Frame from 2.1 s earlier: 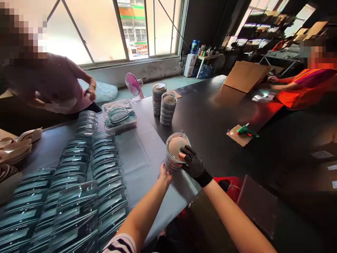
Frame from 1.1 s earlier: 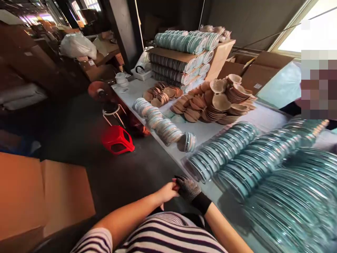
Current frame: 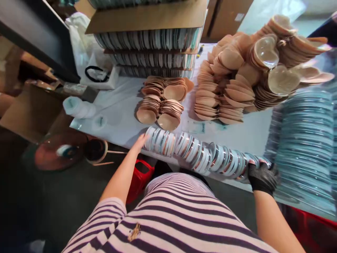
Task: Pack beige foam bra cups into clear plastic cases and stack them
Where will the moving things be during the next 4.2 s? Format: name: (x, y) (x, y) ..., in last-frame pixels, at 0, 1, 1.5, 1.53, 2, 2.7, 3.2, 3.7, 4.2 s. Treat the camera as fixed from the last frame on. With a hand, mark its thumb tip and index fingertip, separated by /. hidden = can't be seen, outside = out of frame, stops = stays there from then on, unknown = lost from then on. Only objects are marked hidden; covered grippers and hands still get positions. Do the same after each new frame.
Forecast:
pair of beige foam bra cups: (157, 119) (161, 118) (158, 125) (158, 126) (158, 139) (158, 136) (159, 140) (160, 139) (156, 142)
row of nested clear round cases: (179, 148) (178, 129) stops
left hand: (148, 135)/(147, 133) (158, 118)/(158, 121) (156, 118)/(157, 122) (156, 119)/(157, 122) (156, 135)/(159, 137) (162, 133)/(161, 136) (162, 136)/(160, 140) (165, 133)/(165, 136) (166, 133)/(169, 134)

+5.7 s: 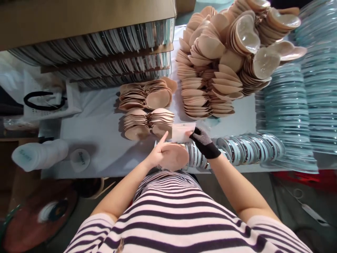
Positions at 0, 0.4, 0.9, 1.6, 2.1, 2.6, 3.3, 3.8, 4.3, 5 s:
pair of beige foam bra cups: (174, 157) (159, 170) (158, 186) (163, 170) (169, 164) (184, 175) (178, 183) (179, 177) (177, 173) (172, 167)
translucent printed label sheet: (183, 131) (169, 156) (173, 168) (179, 189) (177, 166) (191, 185) (175, 185) (175, 180) (173, 174) (170, 167)
left hand: (173, 152)/(175, 140) (153, 165)/(164, 165) (159, 186)/(165, 185) (164, 168)/(169, 161) (173, 166)/(173, 153) (179, 169)/(182, 161) (170, 166)/(172, 161) (171, 169)/(171, 163) (169, 167)/(169, 162) (170, 162)/(179, 150)
right hand: (186, 131)/(182, 130) (176, 154)/(171, 155) (163, 178)/(162, 179) (178, 172)/(176, 170) (178, 173)/(182, 159) (187, 186)/(191, 180) (178, 193)/(187, 187) (177, 189)/(183, 180) (177, 184)/(180, 174) (171, 173)/(176, 165)

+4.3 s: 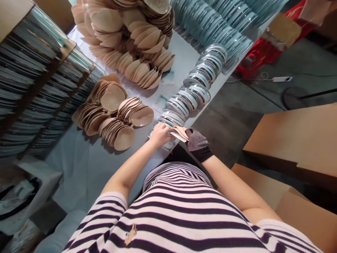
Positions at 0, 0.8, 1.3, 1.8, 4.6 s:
pair of beige foam bra cups: (180, 134) (173, 133) (171, 134) hidden hidden
translucent printed label sheet: (179, 137) (171, 135) (168, 136) hidden hidden
left hand: (172, 136)/(169, 133) (170, 132)/(166, 118) (168, 133)/(164, 117) (174, 135)/(169, 118) (152, 120)/(154, 116)
right hand: (187, 139)/(183, 132) (176, 137)/(175, 129) (171, 139)/(172, 129) unknown

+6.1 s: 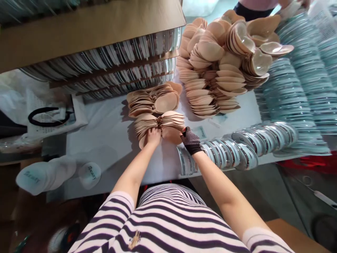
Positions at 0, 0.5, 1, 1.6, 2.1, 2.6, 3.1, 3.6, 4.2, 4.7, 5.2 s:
pair of beige foam bra cups: (161, 136) (162, 148) (163, 182) (167, 195) (160, 186) (155, 179) (164, 178) (164, 168) (176, 162) (173, 185) (179, 173)
translucent printed label sheet: hidden hidden hidden hidden hidden hidden hidden hidden (179, 142) (188, 152) (199, 164)
left hand: (160, 135)/(160, 131) (157, 148)/(159, 153) (160, 178)/(162, 178) (165, 195)/(164, 190) unknown
right hand: (180, 134)/(183, 130) (180, 144)/(177, 139) (167, 173)/(166, 173) (172, 184)/(168, 183) unknown

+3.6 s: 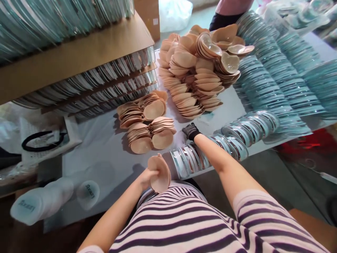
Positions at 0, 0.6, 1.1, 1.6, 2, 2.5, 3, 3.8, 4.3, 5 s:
pair of beige foam bra cups: (159, 174) (166, 164) (167, 185) (171, 174) (193, 199) (197, 181) (191, 180) (189, 183) (183, 175) (185, 172)
translucent printed label sheet: hidden (167, 145) (177, 153) (188, 163) (195, 195) (199, 184) (191, 183) hidden hidden hidden
left hand: (161, 173)/(161, 166) (164, 159)/(167, 153) (166, 185)/(170, 175) (172, 179)/(173, 163) (193, 193)/(194, 174) (198, 186)/(191, 173) (191, 186)/(189, 173) (181, 175)/(181, 171) (178, 172)/(186, 159) (181, 176)/(187, 159)
right hand: (187, 136)/(184, 132) (172, 146)/(171, 147) unknown

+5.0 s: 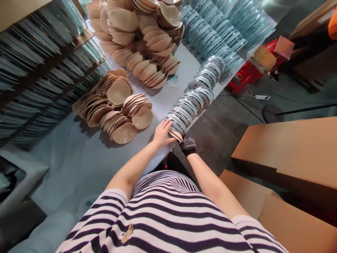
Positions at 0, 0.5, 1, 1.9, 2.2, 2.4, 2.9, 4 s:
row of nested clear round cases: (187, 112) (187, 112) (187, 112) (187, 112) (187, 114) (187, 114) (186, 109) (182, 124)
left hand: (174, 139)/(172, 123) (175, 139)/(175, 124) (174, 136)/(173, 124) (172, 139)/(173, 125) (174, 138)/(174, 121) (178, 141)/(175, 124) (178, 138)/(173, 128) (174, 98)/(174, 103)

